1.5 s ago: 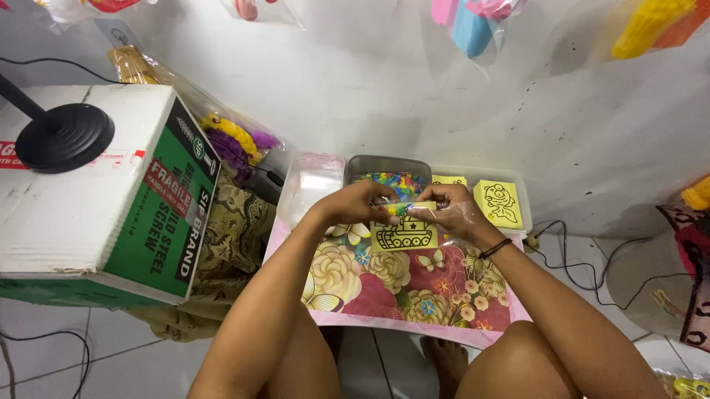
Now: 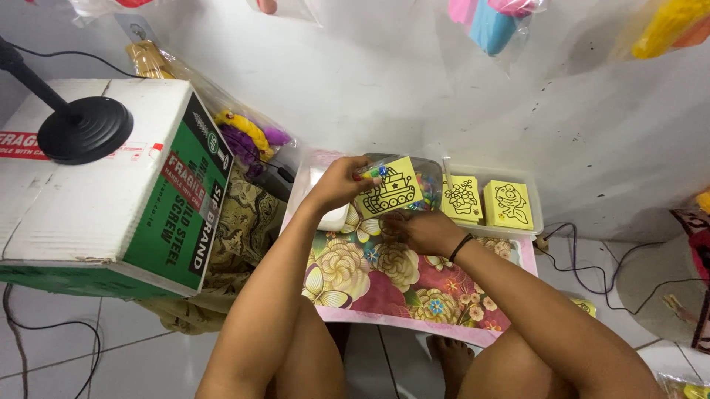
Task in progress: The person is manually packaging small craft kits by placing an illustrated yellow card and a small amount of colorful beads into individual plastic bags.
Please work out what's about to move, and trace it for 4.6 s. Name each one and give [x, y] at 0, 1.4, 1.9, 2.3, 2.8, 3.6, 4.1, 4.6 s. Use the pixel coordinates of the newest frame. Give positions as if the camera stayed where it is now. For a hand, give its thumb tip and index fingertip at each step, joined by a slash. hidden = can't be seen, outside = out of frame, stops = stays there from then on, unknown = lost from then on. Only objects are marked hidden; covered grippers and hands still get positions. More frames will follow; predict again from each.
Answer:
clear bag with yellow tank card and colorful beads: [389, 188] [392, 190] [395, 192] [392, 193] [395, 195] [415, 216] stops
left hand: [378, 188]/[378, 179] [381, 187]/[380, 179] [384, 189]/[382, 182] [381, 189]/[378, 182] [381, 191]/[382, 183] [408, 206]/[408, 197] [413, 221]/[412, 200] [413, 221]/[412, 199]
right hand: [401, 235]/[391, 224] [405, 231]/[400, 229] [406, 261]/[406, 259] [408, 253]/[408, 251] [470, 169]/[470, 167] [447, 210]/[443, 200] [446, 211]/[444, 199] [441, 218]/[438, 210]

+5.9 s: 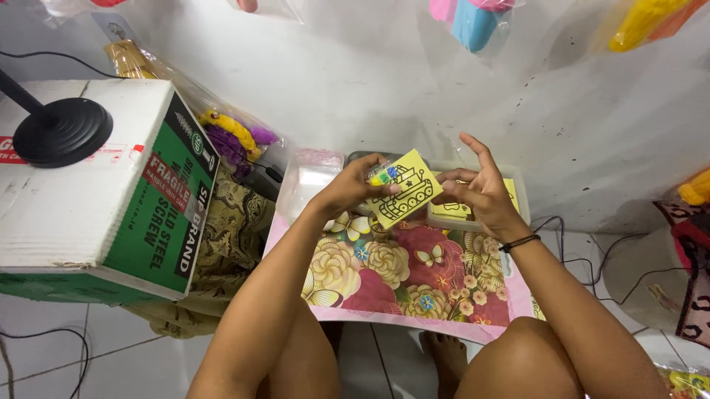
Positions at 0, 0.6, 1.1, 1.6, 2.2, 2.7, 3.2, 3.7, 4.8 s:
clear bag with yellow tank card and colorful beads: [403, 188] [416, 210] [416, 200] [412, 201] [417, 217] [419, 208] [486, 199] [599, 269] [554, 346]
left hand: [399, 191]/[392, 175] [392, 184]/[390, 163] [391, 174]/[395, 162] [388, 184]/[387, 182] [395, 203]/[401, 187] [392, 190]/[394, 183] [374, 198]/[376, 196] [365, 202]/[370, 198] [337, 197]/[334, 196]
right hand: [448, 184]/[464, 135] [443, 188]/[460, 134] [441, 183]/[442, 165] [434, 191]/[431, 183] [440, 188]/[434, 193] [437, 199]/[440, 155] [497, 188]/[503, 151] [623, 264]/[625, 254] [564, 358]/[570, 355]

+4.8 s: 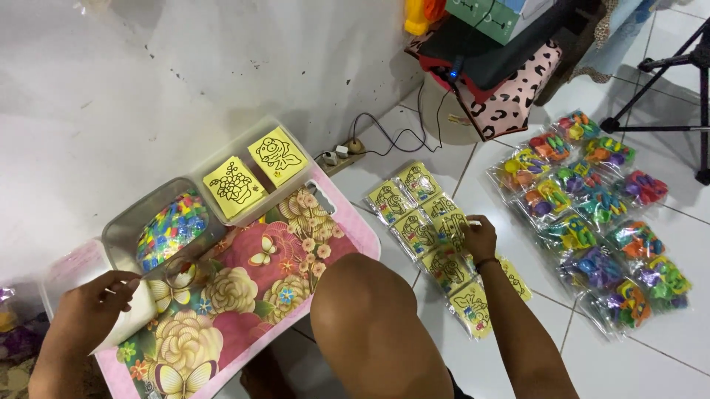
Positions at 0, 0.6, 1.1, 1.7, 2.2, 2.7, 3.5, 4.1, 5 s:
left hand: [131, 287]/[134, 285] [120, 294]/[122, 294] [126, 292]/[125, 293] [128, 291]/[128, 291] [124, 284]/[122, 274] [127, 285]/[134, 276] [156, 300]/[143, 281] [163, 288]/[163, 283] [147, 290]/[135, 283]
right hand: [462, 227]/[465, 220] [459, 208]/[460, 207] [447, 214]/[458, 209] [458, 214]/[468, 207] [427, 175]/[428, 176] [211, 280]/[200, 252] [260, 298]/[265, 275] [238, 310]/[256, 286] [233, 294]/[250, 278]

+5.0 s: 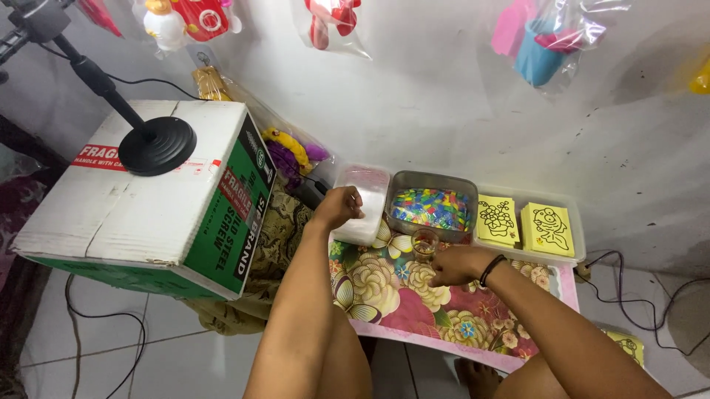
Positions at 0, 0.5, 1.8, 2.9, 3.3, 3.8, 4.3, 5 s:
clear plastic bag: hidden hidden [465, 206] [456, 223] [455, 227] [442, 245] [453, 224] [455, 241]
left hand: [363, 219]/[360, 209] [375, 210]/[368, 187] [481, 247]/[470, 238] [471, 200]/[465, 203] [461, 214]/[451, 218] [455, 226]/[446, 232] [440, 227]/[441, 221] [449, 229]/[438, 241]
right hand: [434, 281]/[451, 282] [440, 282]/[456, 282] [502, 188]/[485, 177] [488, 197]/[498, 161] [495, 196]/[493, 198] [482, 221]/[469, 225] [477, 213]/[465, 221] [482, 238]/[462, 240]

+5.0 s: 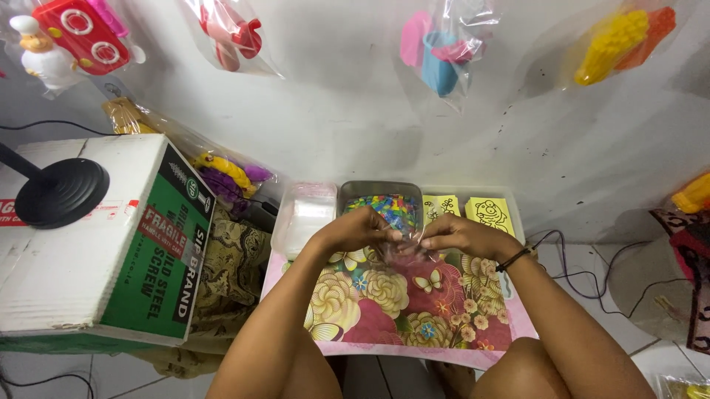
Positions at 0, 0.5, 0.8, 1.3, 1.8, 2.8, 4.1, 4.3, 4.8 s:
clear plastic bag: [406, 248] [399, 250] [396, 251] [393, 244] [400, 244] [394, 234] [379, 223] stops
left hand: [398, 238]/[389, 250] [390, 234]/[386, 247] [392, 232]/[388, 247] [390, 222]/[383, 239] [387, 218]/[384, 234] [387, 213]/[386, 216] [365, 209]/[366, 217] stops
right hand: [430, 241]/[413, 245] [434, 239]/[411, 240] [428, 246]/[405, 247] [432, 250]/[402, 222] [430, 249]/[408, 248] [423, 245]/[401, 232] [439, 242]/[446, 229] [442, 233]/[451, 215] [452, 216]/[465, 197]

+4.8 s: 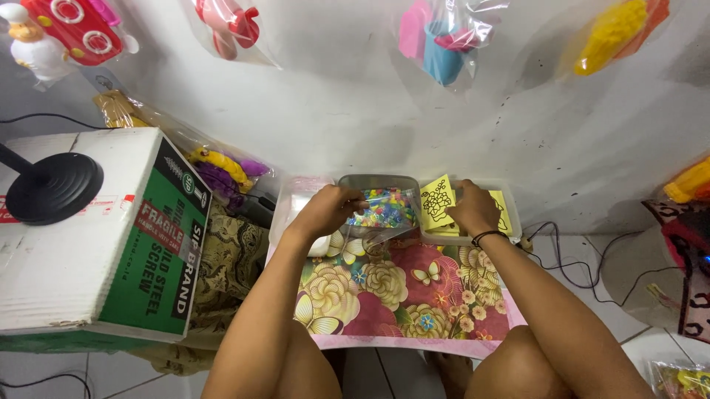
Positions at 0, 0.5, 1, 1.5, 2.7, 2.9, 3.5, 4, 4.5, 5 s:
yellow card with flower drawing: [437, 202] [440, 208] [439, 211] [439, 204] [437, 179] [434, 182] [433, 183] [433, 186] [429, 189] [420, 202]
right hand: [449, 210]/[461, 191] [463, 203]/[464, 194] [445, 226]/[450, 211] [451, 212]/[453, 187] [449, 191]/[465, 173] [446, 195]/[462, 176] [450, 193]/[462, 173] [449, 195]/[460, 174] [443, 199]/[449, 176] [437, 198]/[440, 176]

